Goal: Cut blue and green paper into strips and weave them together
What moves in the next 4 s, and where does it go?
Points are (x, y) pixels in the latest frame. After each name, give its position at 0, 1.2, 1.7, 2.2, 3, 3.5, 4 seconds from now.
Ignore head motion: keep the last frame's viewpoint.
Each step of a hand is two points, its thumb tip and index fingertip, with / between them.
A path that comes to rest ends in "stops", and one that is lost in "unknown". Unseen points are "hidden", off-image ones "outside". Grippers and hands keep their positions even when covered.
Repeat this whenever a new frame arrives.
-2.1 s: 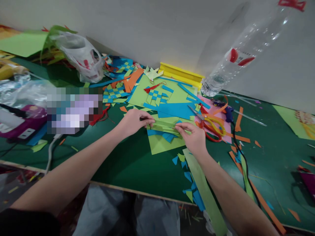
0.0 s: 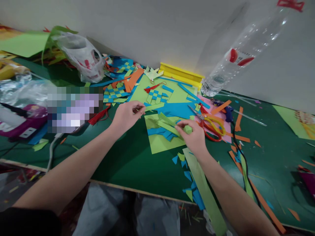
folded green paper strip: (153, 107) (154, 108) (154, 108) (153, 108) (142, 102) (144, 110) (139, 112)
bunch of green paper strips: (169, 125) (173, 122) (185, 118) (183, 117) stops
folded blue paper strip: (167, 134) (167, 134) (167, 134) (167, 134) (167, 134) (167, 134) (173, 127)
left hand: (145, 109)/(145, 110) (145, 110)/(145, 111) (145, 110)/(145, 111) (144, 109)/(145, 109) (142, 102)/(140, 102) (140, 99)/(138, 100) (137, 100)/(134, 95)
right hand: (176, 126)/(178, 126) (178, 126)/(179, 123) (193, 123)/(190, 114) (184, 129)/(181, 124) (186, 122)/(180, 119) (191, 122)/(189, 113) (180, 130)/(177, 125)

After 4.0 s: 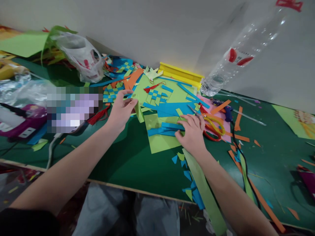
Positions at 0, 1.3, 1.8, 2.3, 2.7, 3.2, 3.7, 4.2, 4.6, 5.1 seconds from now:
folded green paper strip: (139, 111) (140, 104) (140, 104) (139, 104) (141, 104) (145, 105) (141, 111) (139, 107) (143, 110) (158, 109)
folded blue paper strip: (172, 127) (175, 129) (175, 130) (177, 129) (180, 130) (187, 124) (190, 120) (189, 120) (188, 120) (185, 120)
left hand: (136, 100)/(133, 94) (148, 111)/(141, 95) (148, 112)/(139, 94) (145, 108)/(142, 97) (149, 108)/(147, 101) (145, 100)/(147, 111) (141, 98)/(140, 107) (140, 97)/(133, 99) (140, 98)/(135, 98) (152, 110)/(144, 111)
right hand: (179, 129)/(177, 125) (189, 124)/(181, 115) (190, 125)/(181, 116) (188, 123)/(188, 114) (190, 119)/(193, 114) (189, 118)/(188, 119) (187, 119)/(188, 125) (186, 119)/(188, 123) (185, 119)/(187, 124) (181, 122)/(186, 129)

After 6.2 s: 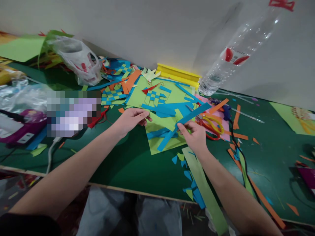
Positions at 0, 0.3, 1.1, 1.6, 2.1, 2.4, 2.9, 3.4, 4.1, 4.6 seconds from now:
folded green paper strip: (161, 121) (162, 121) (163, 125) (164, 130) (169, 132) (170, 136) (171, 141) (161, 123) (165, 130) (164, 131)
folded blue paper strip: (182, 123) (182, 123) (182, 123) (185, 125) (183, 125) (179, 128) (175, 131) (163, 126) (162, 124) (155, 130)
left hand: (152, 113)/(150, 119) (151, 113)/(151, 119) (156, 118)/(155, 123) (155, 122)/(154, 126) (161, 127)/(161, 129) (165, 131)/(163, 135) (167, 135)/(165, 138) (162, 125)/(163, 119) (160, 121)/(162, 118) (160, 126)/(156, 125)
right hand: (178, 124)/(181, 132) (178, 124)/(182, 133) (179, 124)/(183, 133) (181, 127)/(187, 136) (180, 125)/(184, 137) (174, 129)/(181, 142) (170, 131)/(176, 142) (171, 129)/(171, 135) (170, 133)/(171, 137) (169, 133)/(169, 138)

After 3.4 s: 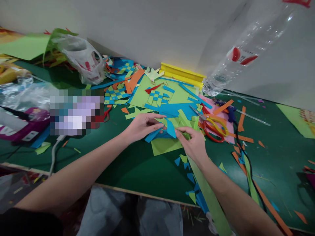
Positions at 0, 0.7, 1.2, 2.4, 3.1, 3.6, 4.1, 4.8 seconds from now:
folded green paper strip: (165, 124) (169, 131) (167, 132) (170, 134) (175, 149) stops
folded blue paper strip: (166, 127) (165, 125) (159, 131) (152, 138) (155, 147) (155, 147) (153, 146) (153, 145)
left hand: (166, 126)/(166, 120) (164, 122)/(166, 119) (164, 127)/(160, 126) (164, 131)/(163, 125) (167, 140)/(166, 137) (168, 142)/(170, 137) stops
right hand: (175, 130)/(174, 136) (173, 134)/(174, 139) (172, 134)/(173, 139) (172, 136)/(171, 137) (169, 140)/(169, 145) stops

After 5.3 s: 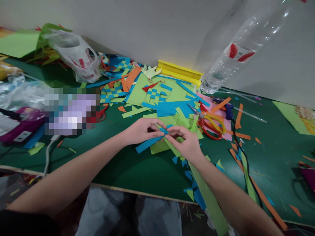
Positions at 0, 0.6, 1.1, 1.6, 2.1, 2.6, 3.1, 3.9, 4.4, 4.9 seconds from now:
folded green paper strip: (172, 146) (174, 146) (173, 146) (162, 118) (160, 116) (155, 105) (153, 104) (160, 114) (164, 121) (164, 121)
folded blue paper strip: (150, 142) (151, 141) (151, 141) (140, 120) (140, 119) (136, 114) (134, 115) (139, 122) (142, 127) (142, 125)
folded blue paper strip: hidden hidden hidden (161, 131) (162, 131) (163, 122) (182, 137) (179, 142) stops
left hand: (164, 135)/(166, 131) (165, 132)/(164, 136) (164, 130)/(161, 135) (147, 107)/(146, 112) (146, 106)/(147, 112) (137, 100)/(140, 104) (136, 98)/(136, 103) unknown
right hand: (166, 136)/(166, 133) (167, 135)/(164, 132) (167, 135)/(164, 131) (179, 125)/(177, 121) (174, 129)/(168, 127) (176, 127)/(172, 123) (182, 125)/(179, 120) (187, 126)/(178, 122) stops

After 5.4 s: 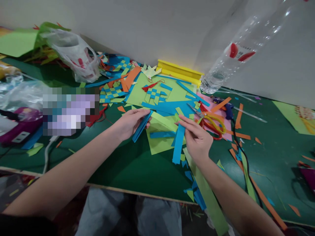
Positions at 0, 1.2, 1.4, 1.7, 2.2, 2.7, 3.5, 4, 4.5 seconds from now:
folded green paper strip: (165, 122) (167, 124) (168, 125) (169, 126) (168, 128) (170, 126) (170, 129) (173, 144) (180, 145)
folded blue paper strip: (142, 127) (144, 128) (144, 129) (144, 130) (145, 131) (145, 129) (146, 131) (147, 138) (152, 145)
folded blue paper strip: (179, 143) (175, 144) (175, 143) (176, 144) (177, 144) (172, 141) (175, 151) (172, 152) (170, 154)
left hand: (150, 111)/(149, 116) (151, 113)/(151, 117) (153, 114)/(152, 118) (154, 115)/(153, 120) (156, 116)/(154, 120) (155, 114)/(153, 118) (156, 116)/(154, 121) (163, 126)/(158, 130) (163, 131)/(160, 131)
right hand: (186, 127)/(178, 123) (184, 128)/(176, 121) (183, 128)/(175, 120) (183, 127)/(179, 116) (180, 127)/(179, 121) (183, 129)/(177, 122) (180, 130)/(176, 133) (177, 134)/(177, 139) (171, 133)/(176, 136)

